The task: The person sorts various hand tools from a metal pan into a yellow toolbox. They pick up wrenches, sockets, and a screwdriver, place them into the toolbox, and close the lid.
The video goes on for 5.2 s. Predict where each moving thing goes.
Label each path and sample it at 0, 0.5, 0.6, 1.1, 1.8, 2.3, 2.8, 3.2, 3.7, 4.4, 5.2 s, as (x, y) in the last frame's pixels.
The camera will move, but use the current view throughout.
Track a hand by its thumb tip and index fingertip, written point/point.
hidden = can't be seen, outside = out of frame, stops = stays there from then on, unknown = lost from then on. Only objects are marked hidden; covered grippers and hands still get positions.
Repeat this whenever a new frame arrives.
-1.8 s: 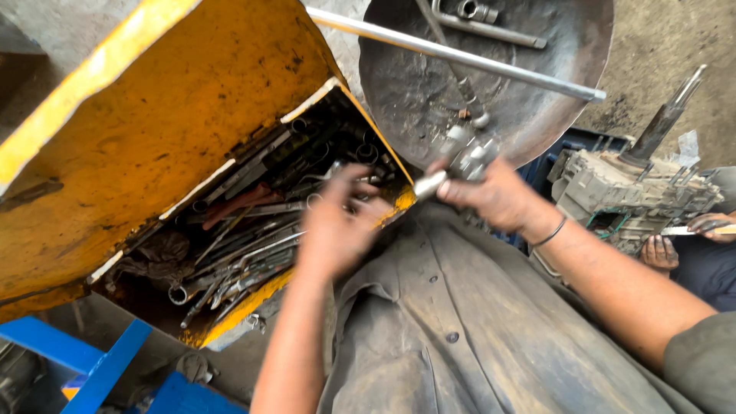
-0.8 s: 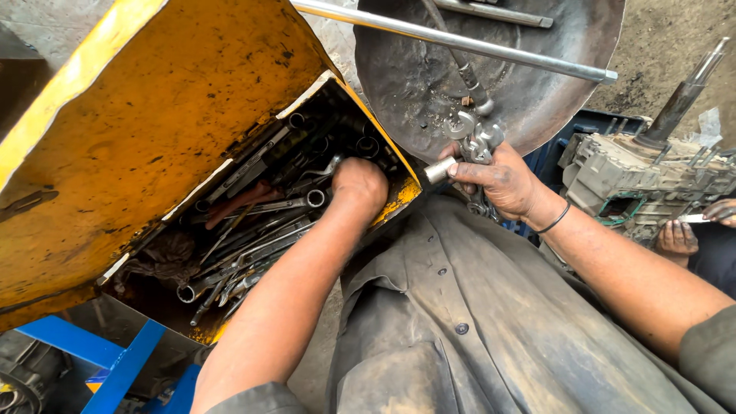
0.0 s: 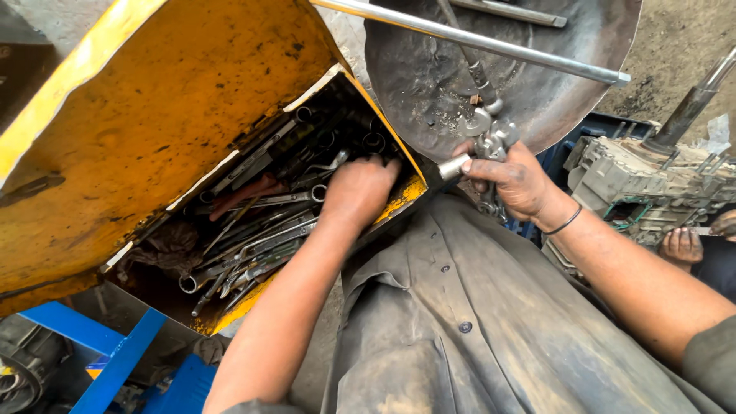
bunch of open-end wrenches: (490, 147) (476, 149) (475, 149) (479, 145) (481, 151) (476, 147) (466, 159) (430, 244) (453, 172) (423, 66) (439, 78)
shiny steel socket: (454, 167) (442, 170) (444, 169) (448, 162) (448, 170) (442, 170) (428, 185) (402, 228) (368, 267) (368, 273) (302, 268)
handful of steel sockets: hidden hidden hidden hidden (391, 166) (374, 194) (392, 200) (395, 244) (389, 288) (364, 286) (316, 288)
left hand: (382, 178)/(383, 178) (386, 162)/(384, 160) (382, 164)/(383, 160) (377, 172)/(378, 149) (404, 169)/(389, 164) (357, 176)/(376, 176) (383, 202)/(393, 178) (394, 236)/(408, 222) (377, 283)/(394, 251) (342, 268)/(371, 240) (276, 253)/(313, 238)
right hand: (467, 166)/(458, 156) (456, 167)/(450, 156) (456, 165)/(450, 154) (461, 158)/(453, 150) (461, 166)/(454, 157) (455, 167)/(447, 155) (442, 191)/(433, 171) (403, 274)/(401, 241) (421, 196)/(425, 181) (420, 84)/(430, 51) (375, 152)/(378, 134)

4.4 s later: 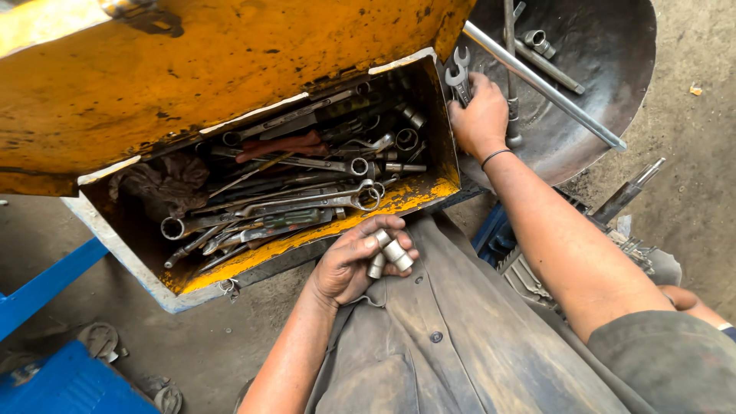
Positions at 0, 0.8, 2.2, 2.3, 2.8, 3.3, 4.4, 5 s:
bunch of open-end wrenches: (462, 90) (487, 108) stops
shiny steel socket: (393, 252) (319, 234) (191, 239) (226, 231) (340, 201) (499, 231) (509, 239) (505, 241)
handful of steel sockets: (386, 263) (328, 258) (207, 261) (236, 256) (349, 232) (484, 225) (494, 226) (491, 232)
left hand: (372, 239)/(398, 222) (301, 211)/(339, 207) (177, 233)/(199, 215) (230, 225)/(240, 207) (368, 201)/(367, 183) (426, 177)/(424, 160) (382, 216)/(384, 208) (377, 225)/(372, 217)
right hand: (453, 104)/(470, 80) (409, 146)/(412, 132) (340, 151)/(356, 124) (343, 152)/(356, 124) (398, 161)/(382, 173) (483, 203)/(464, 211) (494, 219)/(478, 227) (490, 219)/(475, 226)

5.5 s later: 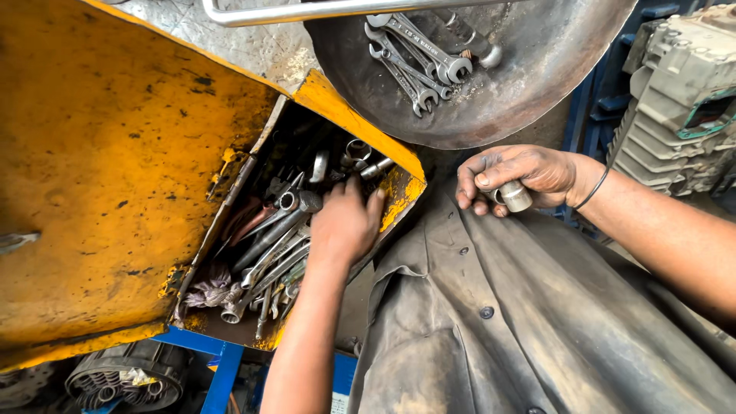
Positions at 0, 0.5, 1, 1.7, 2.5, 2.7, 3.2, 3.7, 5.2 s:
shiny steel socket: (515, 197) (514, 198) (513, 197) (507, 195) (506, 194) (503, 197) (502, 196) (499, 200) (485, 206)
handful of steel sockets: (495, 194) (494, 195) (492, 194) (487, 193) (485, 193) (483, 197) (482, 196) (478, 197) (462, 203)
left hand: (382, 192)/(351, 174) (362, 196)/(349, 179) (362, 176)/(361, 182) (370, 172)/(368, 177) (360, 172)/(345, 141) (371, 174)/(359, 143) (380, 156)/(369, 125) (391, 160)/(383, 146) (352, 114)/(354, 108)
right hand: (480, 180)/(474, 191) (477, 182)/(472, 193) (476, 183)/(472, 194) (473, 182)/(469, 193) (468, 184)/(467, 193) (467, 185)/(464, 192) (464, 186)/(462, 195) (463, 189)/(460, 197) (451, 196)/(450, 202)

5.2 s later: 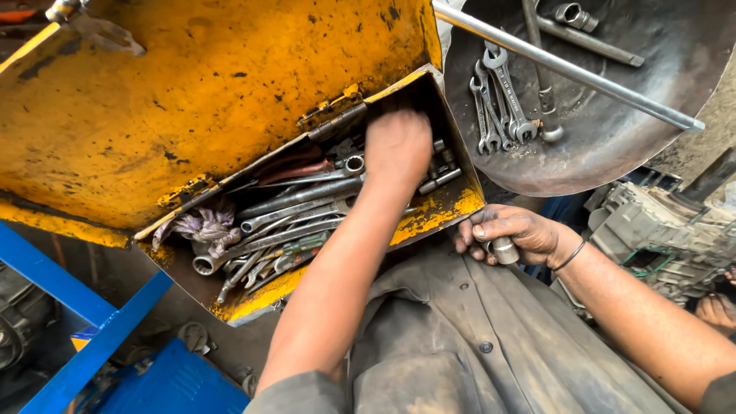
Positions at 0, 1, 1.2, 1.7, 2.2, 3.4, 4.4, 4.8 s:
shiny steel socket: (504, 250) (514, 258) (513, 261) (503, 260) (500, 267) hidden hidden (450, 182)
handful of steel sockets: (484, 241) (491, 250) (485, 246) (473, 242) (467, 250) (408, 173) (404, 167) (401, 165)
red-handled pliers: (297, 169) (291, 180) (292, 224) (286, 215) (297, 198) (300, 227) (298, 226) (288, 236)
crumpled purple rag: (207, 225) (207, 225) (212, 231) (224, 232) stops
green-handled screwdriver: hidden hidden (413, 170) (400, 154) (425, 168) hidden hidden (403, 195)
blue-handled tool: hidden (269, 227) (252, 231) (257, 241) (254, 260) (260, 298) (253, 301) (243, 311)
left hand: (414, 135)/(417, 131) (402, 165)/(362, 160) (401, 186)/(365, 179) (398, 181)/(361, 163) (428, 193)/(384, 185) (422, 219)/(391, 201) (417, 216)/(389, 202) (410, 219)/(385, 200)
right hand: (480, 232)/(470, 238) (483, 244)/(477, 253) (481, 250)/(475, 259) (473, 246)/(466, 254) (469, 255)/(463, 263) (402, 197)/(402, 187) (408, 157)/(418, 144) (419, 156)/(413, 155)

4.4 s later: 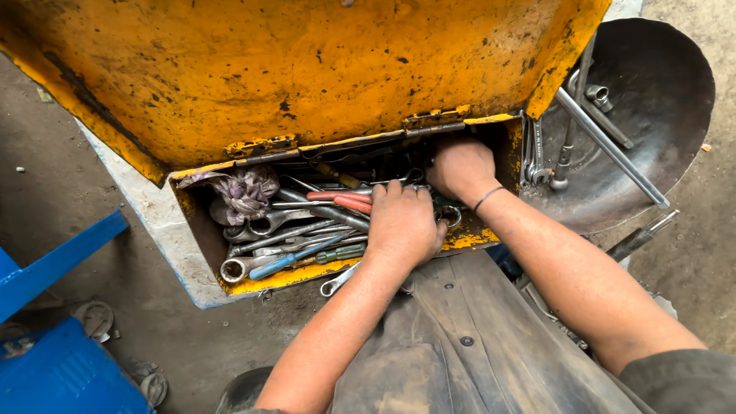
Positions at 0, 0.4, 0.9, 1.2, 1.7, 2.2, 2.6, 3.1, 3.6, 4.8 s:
shiny steel socket: hidden (497, 200) (530, 214) (594, 215) (588, 249) (573, 252) (495, 229) hidden hidden hidden
handful of steel sockets: (450, 176) (455, 172) (498, 181) (584, 176) (591, 225) (557, 227) (485, 207) (459, 195) (440, 207) hidden
red-handled pliers: (345, 200) (338, 206) (340, 185) (395, 189) stops
crumpled purple rag: (245, 193) (245, 193) (245, 193) (245, 193) (245, 193) (245, 193) (245, 193) (275, 174) (272, 183) (260, 165)
blue-handled tool: (276, 266) (271, 273) (332, 226) stops
left hand: (444, 223)/(418, 204) (440, 224)/(419, 200) (436, 170)/(415, 135) (448, 189)/(438, 147) (436, 173)/(419, 144) (452, 165)/(423, 139) (432, 186)/(418, 151) (308, 208)/(278, 183) (308, 199)/(266, 175) (366, 187)/(351, 167)
right hand: (432, 169)/(442, 161) (476, 169)/(468, 167) (522, 185)/(509, 182) (600, 180)/(592, 173) (590, 213)/(574, 201) (588, 209)/(541, 202) (509, 180)/(477, 181) (455, 205)/(458, 184) (437, 223)/(437, 203) (511, 212)/(507, 203)

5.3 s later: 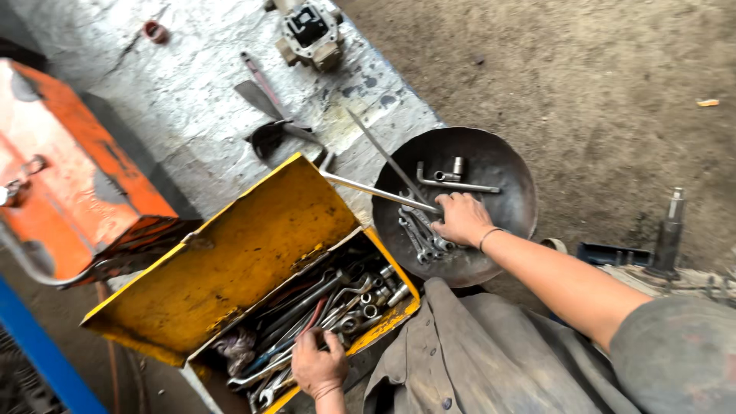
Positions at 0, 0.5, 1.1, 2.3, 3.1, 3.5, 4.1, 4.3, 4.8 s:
long L-shaped steel bar: (377, 192) (382, 194) (381, 193) (401, 175) (296, 295) (332, 273) (433, 222) (429, 213) (410, 214)
left hand: (328, 333)/(320, 334) (326, 333)/(322, 335) (327, 338)/(322, 341) (222, 385)/(238, 375) (379, 302)/(379, 296) (389, 261)/(397, 272) (434, 303)/(431, 296) (414, 301)/(412, 296) (318, 334)/(316, 330)
right hand: (434, 226)/(441, 204) (426, 216)/(434, 214) (420, 219)/(433, 217) (423, 234)/(433, 242) (389, 337)/(406, 329) (447, 317)/(455, 316) (489, 290)/(497, 300) (480, 279)/(490, 298) (453, 281)/(458, 280)

